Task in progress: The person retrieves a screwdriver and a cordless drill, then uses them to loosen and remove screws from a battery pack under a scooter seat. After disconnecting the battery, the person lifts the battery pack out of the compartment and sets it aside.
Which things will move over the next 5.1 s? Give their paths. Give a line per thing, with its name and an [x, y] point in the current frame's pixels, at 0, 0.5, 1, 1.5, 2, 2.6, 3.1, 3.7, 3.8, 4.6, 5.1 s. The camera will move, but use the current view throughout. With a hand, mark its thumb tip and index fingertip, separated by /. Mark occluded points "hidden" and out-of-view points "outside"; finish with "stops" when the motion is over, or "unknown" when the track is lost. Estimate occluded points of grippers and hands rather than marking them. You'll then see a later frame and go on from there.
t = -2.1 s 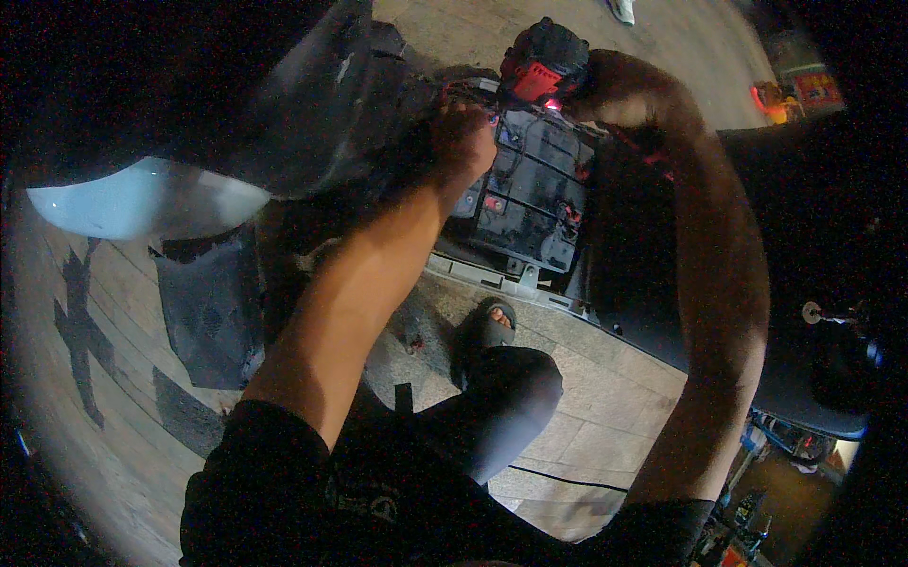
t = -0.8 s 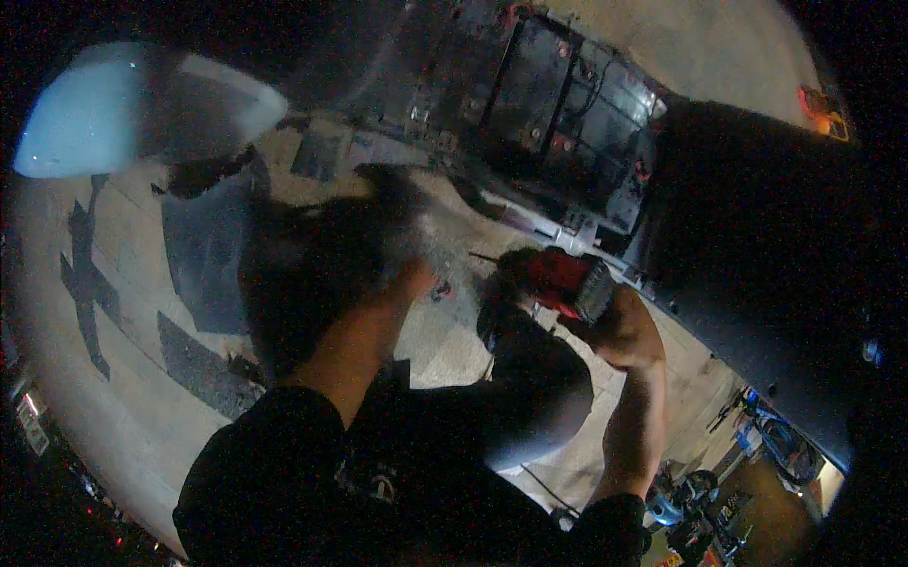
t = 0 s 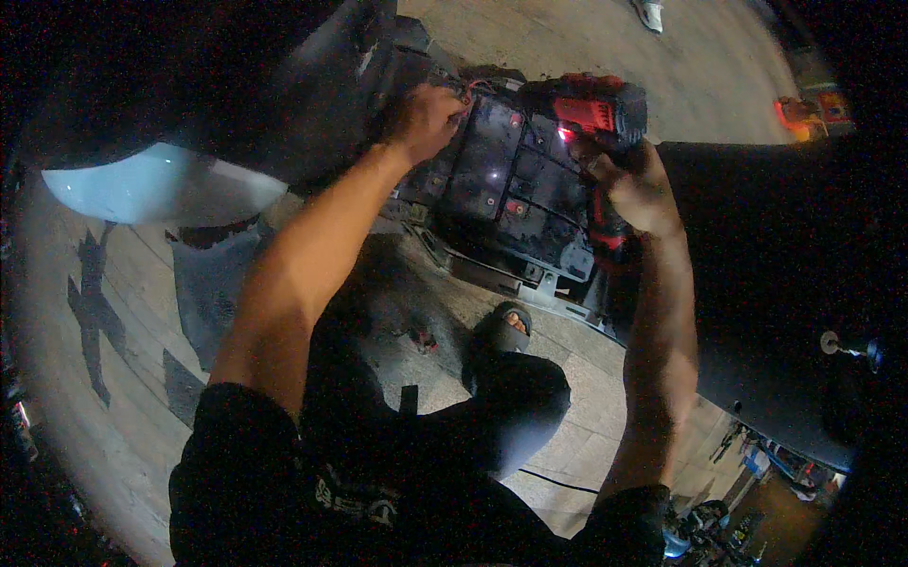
red and black cordless drill: [596, 116] [561, 104] [509, 50] [509, 41] [533, 45] [659, 242] [637, 303] [666, 224] [642, 190] [632, 151] [613, 113]
left hand: [452, 122]/[460, 109] [449, 133]/[457, 119] [461, 128]/[468, 113] [456, 117]/[458, 102] [464, 106]/[462, 89] [456, 79]/[447, 76] [456, 58]/[453, 51] [534, 156]/[538, 144] [523, 174]/[537, 160] [522, 174]/[535, 162] [519, 142]/[527, 134]
right hand: [578, 156]/[575, 129] [548, 143]/[541, 117] [535, 89]/[533, 57] [530, 91]/[529, 60] [555, 97]/[555, 65] [628, 277]/[649, 230] [616, 340]/[637, 288] [637, 265]/[650, 226] [621, 226]/[628, 190] [625, 193]/[624, 163] [620, 165]/[615, 134]

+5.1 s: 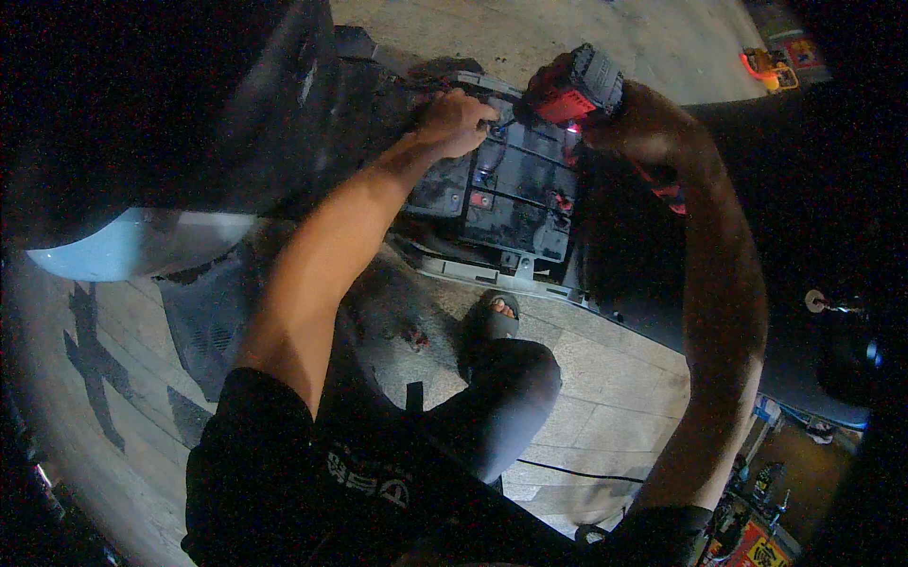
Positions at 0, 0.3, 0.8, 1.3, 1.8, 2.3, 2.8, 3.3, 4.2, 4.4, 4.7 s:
red and black cordless drill: [576, 89] [583, 87] [609, 90] [672, 196] [662, 228] [669, 239] [663, 264] [644, 322] [684, 251] [669, 215] [662, 206]
left hand: [485, 129]/[493, 119] [491, 132]/[499, 120] [498, 123]/[499, 106] [502, 129]/[491, 118] [504, 154]/[503, 136] [495, 72]/[485, 68] [524, 56]/[514, 51] [494, 52]/[486, 48] [456, 94]/[452, 88] [536, 155]/[534, 142] [559, 168]/[560, 162]
right hand: [589, 143]/[581, 110] [595, 142]/[584, 102] [615, 146]/[610, 107] [643, 233]/[654, 182] [634, 268]/[649, 210] [640, 274]/[657, 225] [640, 310]/[662, 243] [623, 345]/[662, 316] [655, 280]/[663, 243] [641, 251]/[650, 228] [634, 235]/[637, 233]

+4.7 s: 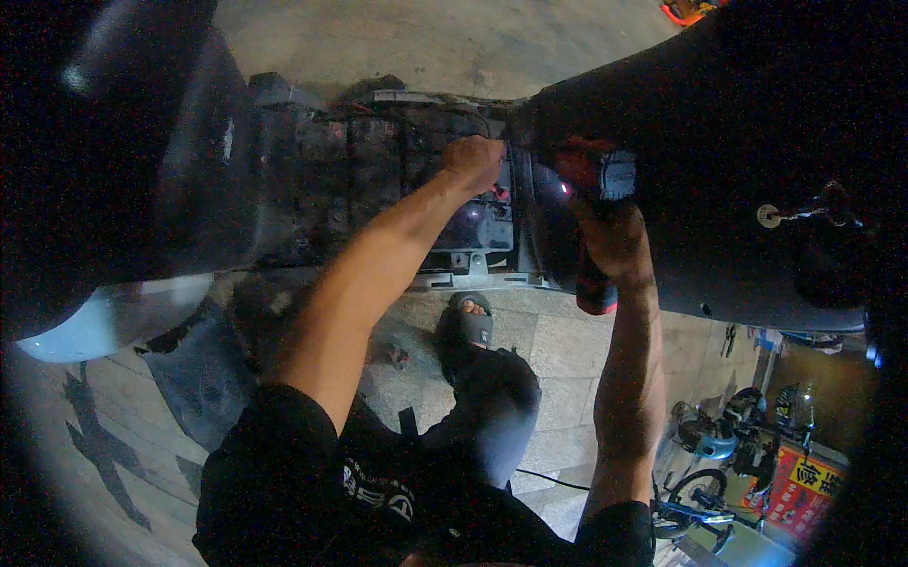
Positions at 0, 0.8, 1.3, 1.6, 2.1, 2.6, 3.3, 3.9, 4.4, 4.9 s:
red and black cordless drill: [596, 173] [586, 166] [579, 118] [581, 119] [583, 118] [615, 158] [622, 193] [633, 216] [688, 295] [610, 286]
small red terminal cap: [504, 150] [504, 150] [504, 150] [504, 150] [504, 150] [508, 149] [512, 148] [508, 150] [544, 200] [415, 274]
left hand: [494, 163]/[494, 157] [497, 183]/[502, 166] [488, 162]/[492, 145] [494, 158]/[498, 141] [498, 148]/[502, 132] [496, 149]/[501, 133] [504, 146]/[496, 135] [497, 153]/[498, 139] [537, 207]/[538, 173] [416, 283]/[412, 261]
right hand: [574, 208]/[578, 205] [578, 211]/[567, 190] [563, 146]/[576, 149] [571, 157]/[575, 162] [579, 155]/[580, 151] [602, 211]/[604, 180] [611, 245]/[595, 223] [615, 255]/[609, 234] [665, 342]/[680, 308] [596, 326]/[607, 293]

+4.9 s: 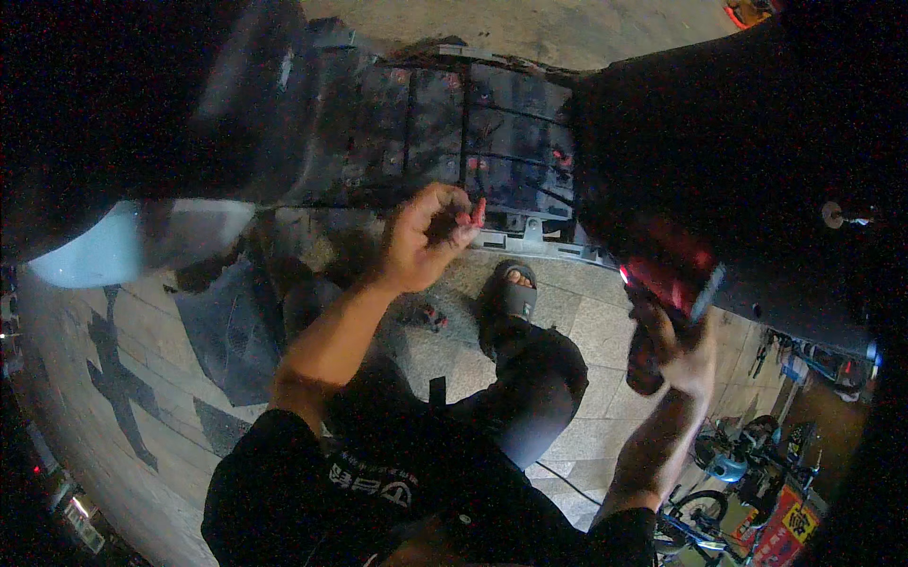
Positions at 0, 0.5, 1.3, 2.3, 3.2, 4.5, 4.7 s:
red and black cordless drill: [670, 269] [629, 200] [667, 190] [603, 167] [565, 99] [694, 293] [725, 326]
small red terminal cap: [477, 214] [415, 154] hidden hidden hidden hidden hidden
short black battery jumper cable: [488, 139] hidden hidden hidden hidden [479, 125] [450, 203]
left hand: [470, 235]/[468, 211] [402, 154]/[409, 160] [499, 150]/[482, 129] [490, 159]/[480, 142] [492, 147]/[487, 134] [480, 127]/[466, 115] [449, 215]/[440, 196]
right hand: [650, 310]/[665, 277] [611, 246]/[611, 225] [648, 225]/[651, 197] [590, 203]/[581, 164] [569, 144]/[563, 121] [676, 328]/[689, 301] [704, 358]/[721, 327]

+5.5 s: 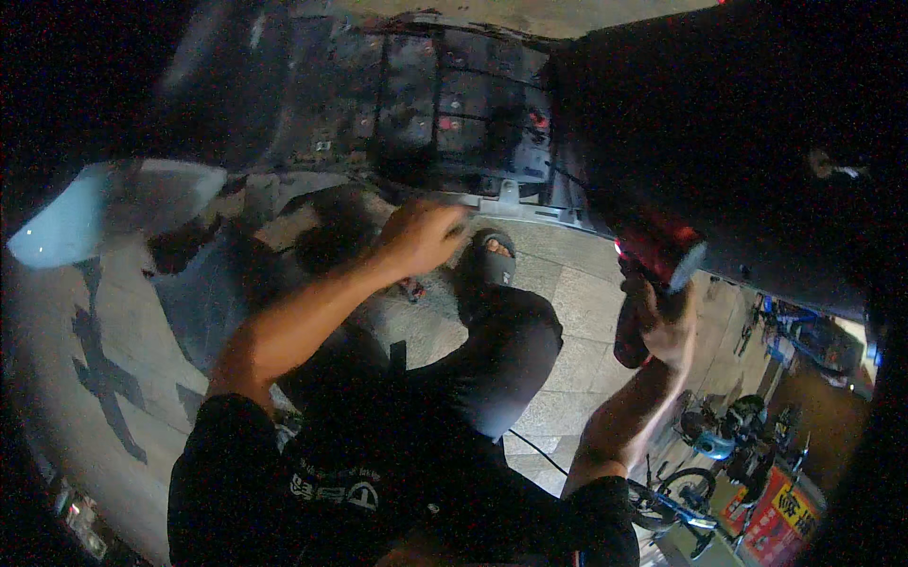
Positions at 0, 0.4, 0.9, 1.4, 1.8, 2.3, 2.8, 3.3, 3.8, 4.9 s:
red and black cordless drill: [658, 247] [652, 206] [647, 191] [638, 113] [638, 114] [663, 130] [659, 124] [643, 123] [639, 105] [638, 85]
left hand: [463, 228]/[459, 217] [523, 163]/[540, 151] [534, 178]/[549, 155] [532, 170]/[541, 155] [534, 148]/[543, 135] [543, 140]/[541, 133] [531, 99]/[523, 101] [538, 144]/[545, 134] [525, 136]/[532, 117] [531, 128]/[533, 118]
right hand: [642, 283]/[654, 264] [629, 236]/[627, 235] [628, 245]/[634, 229] [619, 149]/[633, 153] [598, 137]/[614, 130] [648, 175]/[655, 150] [646, 181]/[639, 156] [621, 159]/[630, 149] [624, 141]/[637, 136] [605, 117]/[618, 130]

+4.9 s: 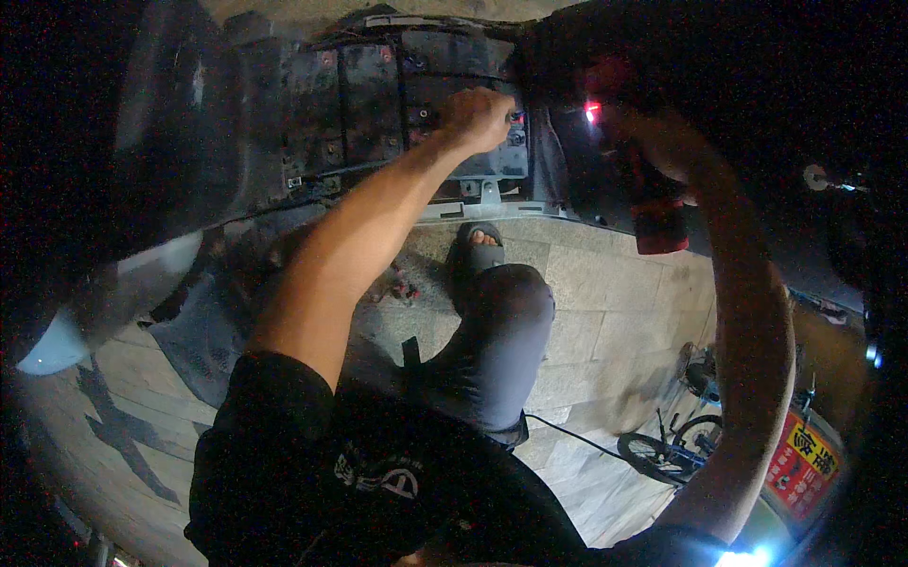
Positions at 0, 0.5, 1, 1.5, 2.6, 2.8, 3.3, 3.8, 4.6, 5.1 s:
red and black cordless drill: [621, 91] [614, 92] [630, 106] [685, 241] [558, 287] [547, 288] [542, 301] [542, 301] [542, 301] hidden
left hand: [504, 121]/[505, 110] [505, 121]/[504, 109] [514, 118]/[509, 111] [520, 116]/[514, 107] [404, 275]/[407, 278] [376, 285]/[375, 288] [395, 305]/[390, 308] [426, 289]/[421, 289] [419, 291]/[408, 296] [429, 263]/[429, 259]
right hand: [588, 122]/[598, 126] [601, 124]/[609, 111] [604, 138]/[619, 112] [666, 273]/[659, 248] [548, 304]/[569, 289] [540, 301]/[565, 286] [543, 251]/[544, 236] [519, 115]/[524, 107] [468, 215]/[465, 199] [447, 82]/[439, 69]

